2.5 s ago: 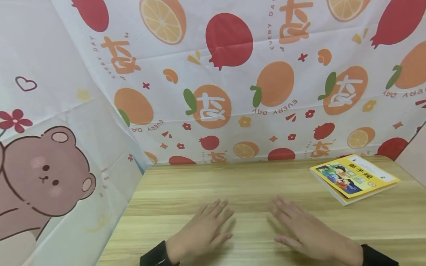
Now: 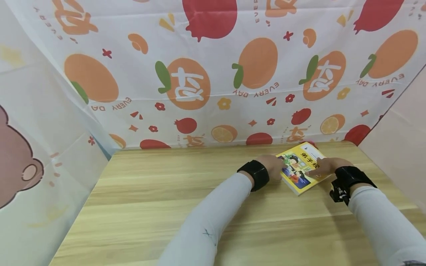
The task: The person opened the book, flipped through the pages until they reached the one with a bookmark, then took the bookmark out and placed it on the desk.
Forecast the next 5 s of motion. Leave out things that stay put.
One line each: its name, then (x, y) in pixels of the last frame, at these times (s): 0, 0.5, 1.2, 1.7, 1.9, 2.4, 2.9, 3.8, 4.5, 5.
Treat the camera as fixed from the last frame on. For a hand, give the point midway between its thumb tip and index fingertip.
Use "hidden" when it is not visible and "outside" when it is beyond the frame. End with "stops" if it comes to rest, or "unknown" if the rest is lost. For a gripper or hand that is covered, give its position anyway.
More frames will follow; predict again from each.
yellow paperback book: (303, 168) (285, 173) (252, 190) (227, 194) (227, 197) (228, 204) (230, 207) (231, 210) (232, 211) (232, 218)
left hand: (273, 174) (256, 179) (221, 216) (212, 217) (211, 218) (216, 228) (219, 231) unknown
right hand: (303, 169) (287, 178) (247, 183) (218, 187) (218, 191) (224, 227) (230, 233) (230, 237) (237, 242) (217, 208)

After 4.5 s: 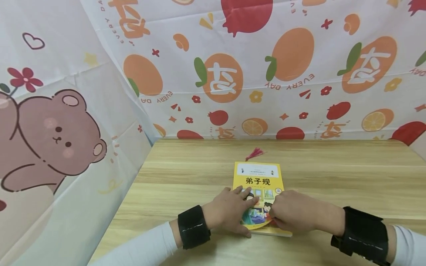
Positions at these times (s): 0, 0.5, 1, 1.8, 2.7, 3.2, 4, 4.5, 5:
yellow paperback book: (260, 197) (260, 199) (247, 197) (238, 197) stops
left hand: (246, 219) (238, 196) (206, 195) (221, 206) (222, 204) (223, 208) (232, 195) (222, 211) (221, 217)
right hand: (264, 226) (246, 191) (256, 219) (259, 221) (259, 223) (260, 218) (247, 192) (255, 223) (258, 224)

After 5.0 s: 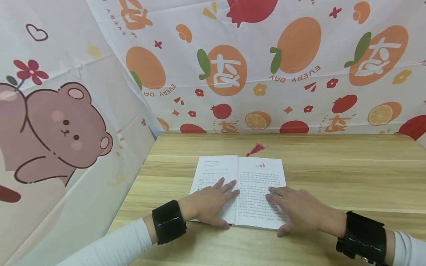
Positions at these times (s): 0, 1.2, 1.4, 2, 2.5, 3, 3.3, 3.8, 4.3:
left hand: (224, 210) (233, 210) (238, 208) (228, 194) (224, 200) (225, 199) (225, 200) (229, 203) (235, 193)
right hand: (260, 217) (257, 202) (251, 196) (251, 193) (257, 217) (258, 215) (258, 215) (256, 211) (246, 187)

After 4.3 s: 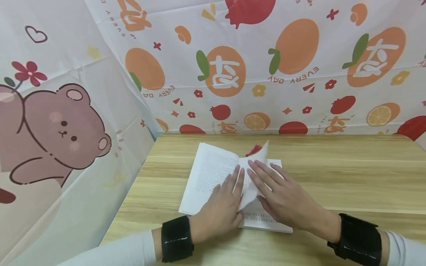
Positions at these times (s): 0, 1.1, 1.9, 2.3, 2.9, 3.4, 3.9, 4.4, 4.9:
left hand: (234, 193) (225, 205) unknown
right hand: (245, 187) (257, 216) (258, 216) (257, 203) (253, 195) (254, 216) (255, 216) (257, 216) (253, 206)

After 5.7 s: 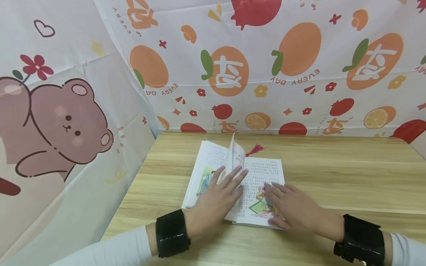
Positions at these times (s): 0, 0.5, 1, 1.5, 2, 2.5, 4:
left hand: (226, 197) (225, 203) (226, 203) (228, 204) (234, 208) (233, 189) (225, 206)
right hand: (254, 206) (257, 213) (258, 212) (259, 208) (250, 195) (252, 188) (256, 213)

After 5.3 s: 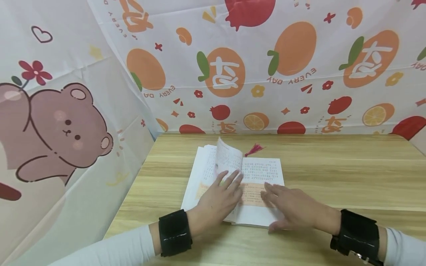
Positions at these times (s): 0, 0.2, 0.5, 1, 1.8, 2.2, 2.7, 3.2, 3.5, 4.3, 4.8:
left hand: (225, 196) (223, 199) (224, 201) (224, 201) (224, 202) (233, 203) (228, 188) (224, 204) (224, 205) (226, 205) (237, 205)
right hand: (253, 209) (255, 215) (256, 214) (255, 214) (258, 209) (246, 184) (258, 201) (260, 212) (259, 211) (258, 210) (241, 195)

